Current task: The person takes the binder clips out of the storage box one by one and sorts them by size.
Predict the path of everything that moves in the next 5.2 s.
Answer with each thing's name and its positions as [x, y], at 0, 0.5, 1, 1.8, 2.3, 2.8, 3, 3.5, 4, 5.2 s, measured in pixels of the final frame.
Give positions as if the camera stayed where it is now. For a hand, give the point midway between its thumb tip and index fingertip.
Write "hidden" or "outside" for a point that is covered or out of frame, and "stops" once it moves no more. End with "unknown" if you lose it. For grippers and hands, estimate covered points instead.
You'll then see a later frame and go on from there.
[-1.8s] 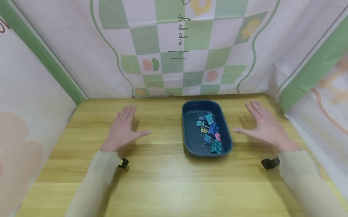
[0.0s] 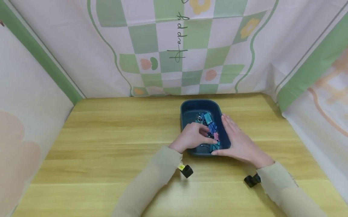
large teal binder clip: [215, 146] [217, 145] [212, 138] [209, 138] [210, 137] [205, 129] [195, 119] [166, 109] [158, 116] [156, 115]
left hand: [220, 136] [219, 140] [220, 132] [215, 137] [217, 136] [212, 126] [201, 118] [173, 109] [165, 114] [177, 105]

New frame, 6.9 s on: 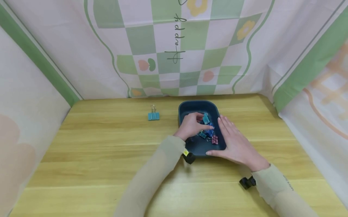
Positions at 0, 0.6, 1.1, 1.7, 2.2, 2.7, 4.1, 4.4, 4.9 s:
large blue binder clip: [210, 131] [209, 129] [209, 133] [210, 135] [211, 138] [213, 135] [171, 117] [154, 120] [138, 122]
left hand: [215, 121] [215, 122] [215, 127] [215, 135] [217, 139] [220, 134] [176, 115] [158, 118] [142, 119]

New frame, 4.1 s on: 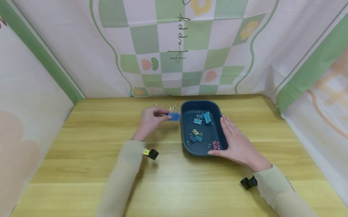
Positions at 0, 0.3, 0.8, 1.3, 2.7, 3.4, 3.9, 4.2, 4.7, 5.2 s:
large blue binder clip: [173, 116] [156, 119] [141, 121] [138, 117] stops
left hand: [178, 115] [160, 117] [144, 118] [143, 116] [157, 98] [194, 112] [210, 122] [215, 124] [219, 120] [218, 112]

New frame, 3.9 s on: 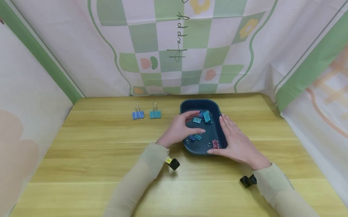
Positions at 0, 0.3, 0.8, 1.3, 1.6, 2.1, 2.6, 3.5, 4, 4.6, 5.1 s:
large teal binder clip: [207, 117] [207, 117] [207, 117] [207, 117] [207, 117] [209, 119] [207, 127] [209, 129] [210, 128] [209, 121] [193, 105]
left hand: [209, 121] [214, 123] [218, 119] [218, 111] [217, 110] [217, 112] [216, 119] [216, 128] [217, 127] [216, 118] [199, 103]

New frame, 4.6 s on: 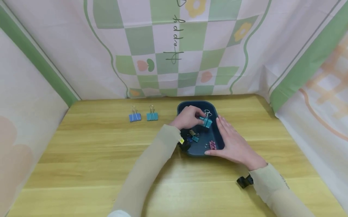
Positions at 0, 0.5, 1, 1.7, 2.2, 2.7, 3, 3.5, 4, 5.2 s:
large teal binder clip: [206, 122] [190, 106] [166, 103] [142, 109] [123, 113] [119, 119] stops
left hand: [212, 119] [196, 104] [174, 102] [149, 109] [129, 112] [125, 117] [124, 117] [120, 114] [120, 95] [184, 115]

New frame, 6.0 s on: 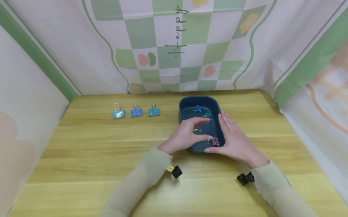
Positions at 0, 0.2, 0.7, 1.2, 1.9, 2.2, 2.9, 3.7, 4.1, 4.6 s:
small pink binder clip: [215, 142] [215, 142] [215, 142] [215, 142] [215, 142] [212, 137] [214, 138] [202, 115] [180, 108] [154, 116]
left hand: [218, 128] [220, 129] [223, 129] [224, 131] [222, 133] [218, 130] [220, 138] [209, 115] [187, 107] [163, 115]

